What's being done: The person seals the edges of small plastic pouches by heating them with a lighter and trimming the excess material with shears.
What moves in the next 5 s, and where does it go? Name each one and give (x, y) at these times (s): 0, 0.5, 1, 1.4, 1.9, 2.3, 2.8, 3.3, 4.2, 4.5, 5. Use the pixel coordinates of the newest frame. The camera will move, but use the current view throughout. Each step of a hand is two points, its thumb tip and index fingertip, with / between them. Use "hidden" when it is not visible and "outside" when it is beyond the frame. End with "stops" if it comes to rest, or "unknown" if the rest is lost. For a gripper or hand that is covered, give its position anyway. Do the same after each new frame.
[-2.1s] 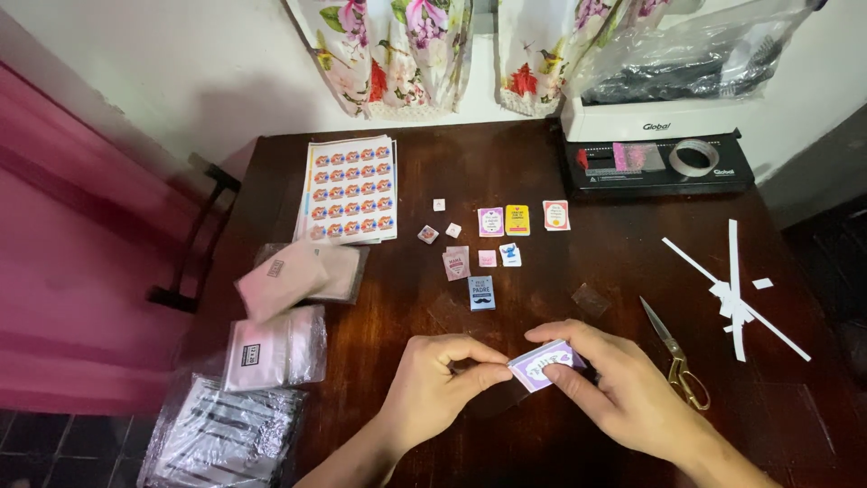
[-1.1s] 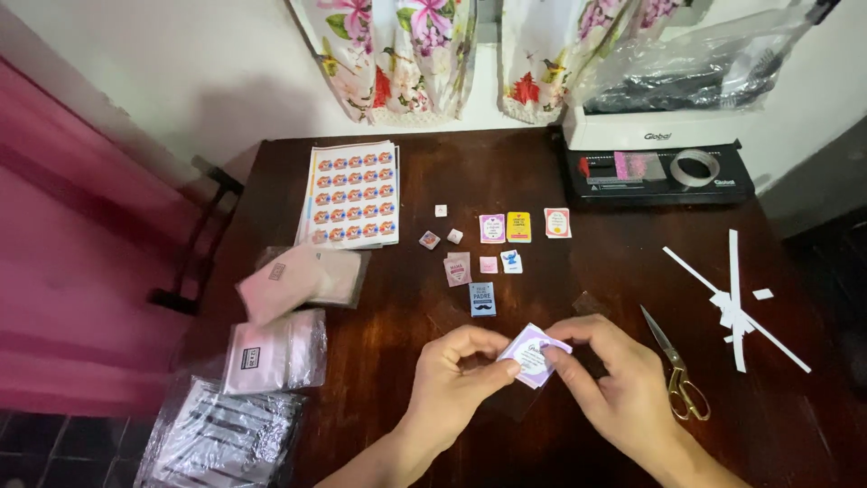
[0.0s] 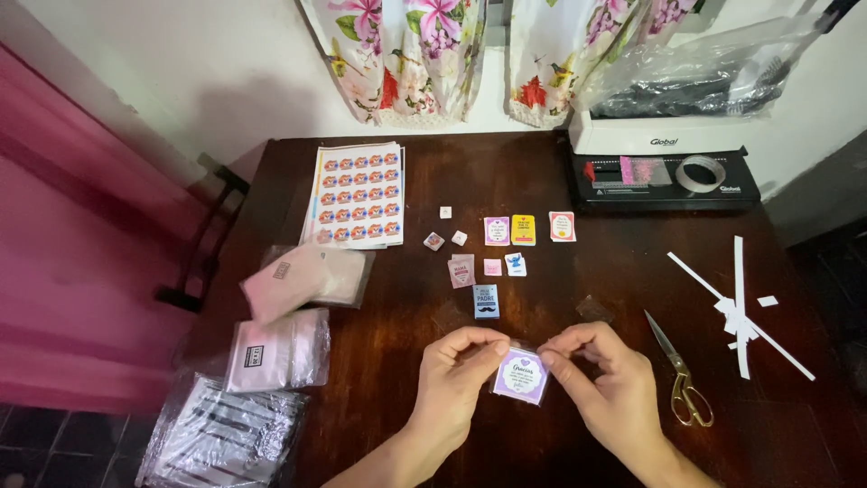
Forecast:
purple cards in small clear pouch: (520, 375) (520, 371) (522, 372) (520, 373) (518, 367) (506, 371) (498, 388) stops
left hand: (503, 346)/(507, 340) (501, 338)/(505, 340) (496, 334)/(504, 336) (498, 337)/(504, 338) (499, 353)/(503, 353) (490, 373)/(491, 371) (485, 412)/(484, 402) (484, 405)/(480, 406) (487, 409)/(478, 408) (487, 409)/(479, 407) (482, 404)/(479, 401)
right hand: (548, 358)/(555, 346) (550, 348)/(558, 347) (514, 413)/(525, 334) (514, 413)/(526, 342) (545, 356)/(553, 346) (523, 373)/(523, 365) (515, 411)/(513, 404) (512, 408)/(520, 399) (516, 411)/(526, 405) (512, 413)/(530, 411) (520, 401)/(526, 389)

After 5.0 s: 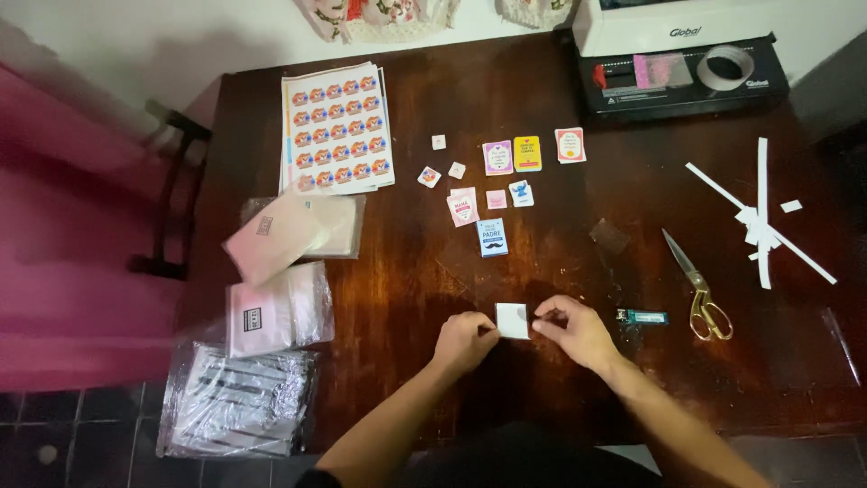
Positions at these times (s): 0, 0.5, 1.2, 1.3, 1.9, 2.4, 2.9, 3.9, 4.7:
purple cards in small clear pouch: (512, 320) (510, 317) (534, 277) (538, 271) stops
small clear plastic pouch: hidden hidden hidden hidden hidden (463, 260) (516, 291) (539, 309) (528, 316)
teal lighter: (642, 317) (642, 317) (642, 317) (642, 317) (642, 317) (642, 317) (642, 317) (642, 317) (620, 315)
left hand: (496, 334)/(493, 330) (493, 300)/(492, 301) (491, 325)/(486, 310) (481, 333)/(476, 320) (451, 363)/(444, 348) (462, 288)/(455, 286) (518, 302)/(522, 304) (524, 330)/(503, 305) (518, 329)/(526, 282)
right hand: (535, 327)/(539, 315) (514, 321)/(521, 314) (539, 270)/(540, 264) (542, 255)/(550, 249) (502, 234)/(515, 226) (483, 285)/(493, 282) (535, 305)/(533, 292) (549, 301)/(547, 307) (624, 320)/(628, 304)

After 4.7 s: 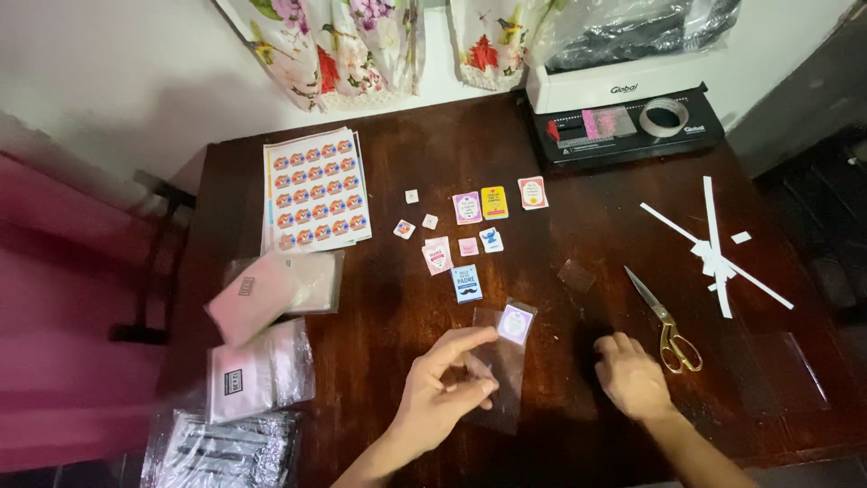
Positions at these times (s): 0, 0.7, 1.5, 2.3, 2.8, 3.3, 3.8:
small clear plastic pouch: (496, 371) (481, 365) (496, 383) (489, 373) (491, 372) (484, 373) (484, 347)
teal lighter: (590, 357) (555, 365) (536, 324) (529, 389) (535, 421) (577, 377) (604, 347)
left hand: (488, 385)/(493, 338) (483, 384)/(486, 336) (498, 402)/(503, 344) (490, 395)/(494, 339) (492, 393)/(496, 338) (489, 396)/(493, 340) (487, 381)/(483, 325)
right hand: (601, 362)/(603, 346) (543, 373)/(532, 355) (546, 296)/(527, 335) (536, 361)/(525, 388) (541, 402)/(525, 408) (577, 306)/(551, 320) (546, 374)/(537, 352)

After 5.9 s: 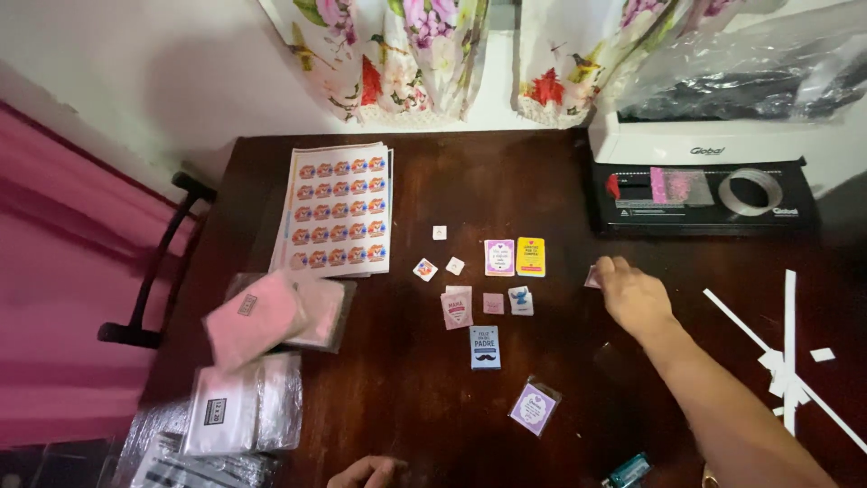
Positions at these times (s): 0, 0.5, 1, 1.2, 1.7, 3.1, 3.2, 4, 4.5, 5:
stack of red-bordered cards: (595, 277) (552, 462) outside outside outside outside outside outside outside outside
small clear plastic pouch: hidden (460, 461) outside outside outside outside outside outside outside outside
right hand: (609, 282)/(609, 273) (567, 427)/(557, 424) outside outside outside outside outside outside outside outside

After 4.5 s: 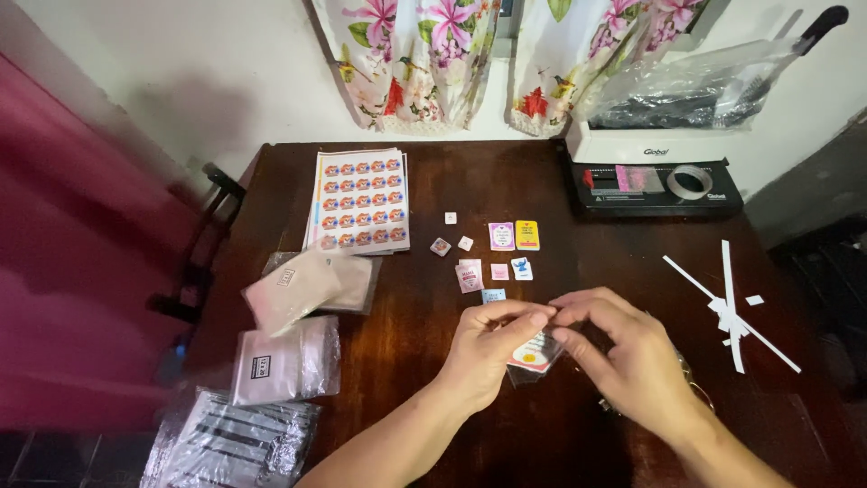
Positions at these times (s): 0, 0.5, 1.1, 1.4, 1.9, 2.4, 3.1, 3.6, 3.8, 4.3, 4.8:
stack of red-bordered cards: (535, 350) (583, 301) (565, 332) (553, 373) (521, 384) (507, 388) (531, 421) (530, 422) (529, 424) (539, 431) (548, 436)
small clear plastic pouch: (532, 358) (585, 292) (573, 313) (560, 356) (527, 368) (513, 373) (543, 408) (540, 410) (540, 413) (550, 420) (559, 425)
gold-handled shears: (683, 368) (683, 368) (681, 366) (680, 366) (679, 365) (663, 377) (649, 415) (657, 416) (668, 413) (668, 419) (687, 422)
left hand: (538, 318)/(548, 313) (501, 311)/(503, 281) (562, 330)/(552, 303) (566, 342)/(576, 323) (541, 350)/(551, 327) (526, 356)/(538, 331) (559, 385)/(578, 355) (560, 387)/(579, 357) (564, 388)/(583, 359) (580, 392)/(602, 369) (590, 399)/(616, 374)
right hand: (559, 336)/(561, 319) (618, 291)/(624, 279) (611, 307)/(648, 269) (603, 346)/(626, 336) (675, 413)/(686, 402) (665, 410)/(662, 416) outside/(697, 473) outside/(705, 485) outside/(704, 487) outside/(706, 487) outside

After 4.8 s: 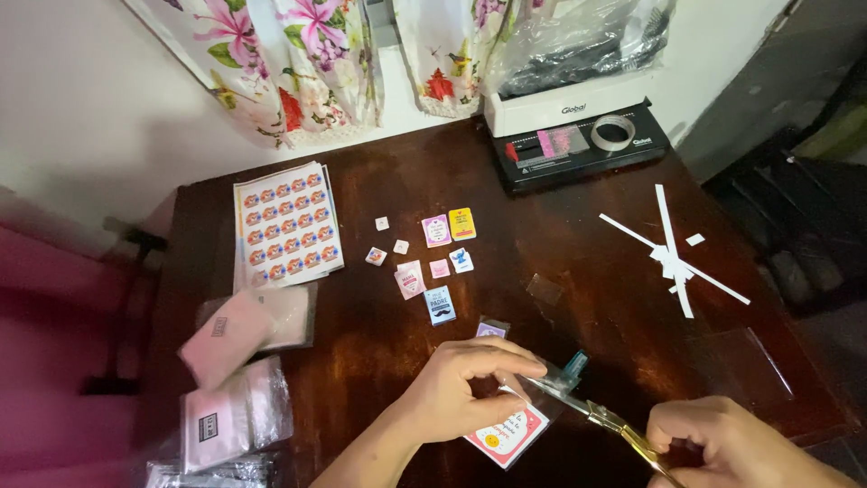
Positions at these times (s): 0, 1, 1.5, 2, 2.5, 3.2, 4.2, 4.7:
purple cards in small clear pouch: (492, 329) (492, 329) (492, 329) (489, 344) (535, 285) stops
stack of red-bordered cards: (508, 431) (520, 315) (455, 350) (457, 353) (509, 311) stops
small clear plastic pouch: (518, 418) (523, 311) (456, 346) (457, 350) (510, 308) stops
gold-handled shears: (604, 418) (658, 365) stops
larger clear plastic pouch: (741, 366) (741, 366) hidden hidden hidden hidden (659, 346) (494, 377)
left hand: (516, 405)/(536, 374) (531, 301)/(541, 281) (453, 333)/(454, 312) (455, 337)/(453, 319) (517, 288)/(514, 275) (403, 253)/(400, 248) (474, 388)/(469, 370) (459, 397)/(462, 388)
right hand: (654, 483)/(668, 466) (685, 405)/(685, 395) (570, 308)/(577, 266) (497, 337)/(506, 329) (546, 278)/(550, 275) (631, 358)/(642, 345) (671, 345)/(662, 345) (539, 354)/(526, 368)

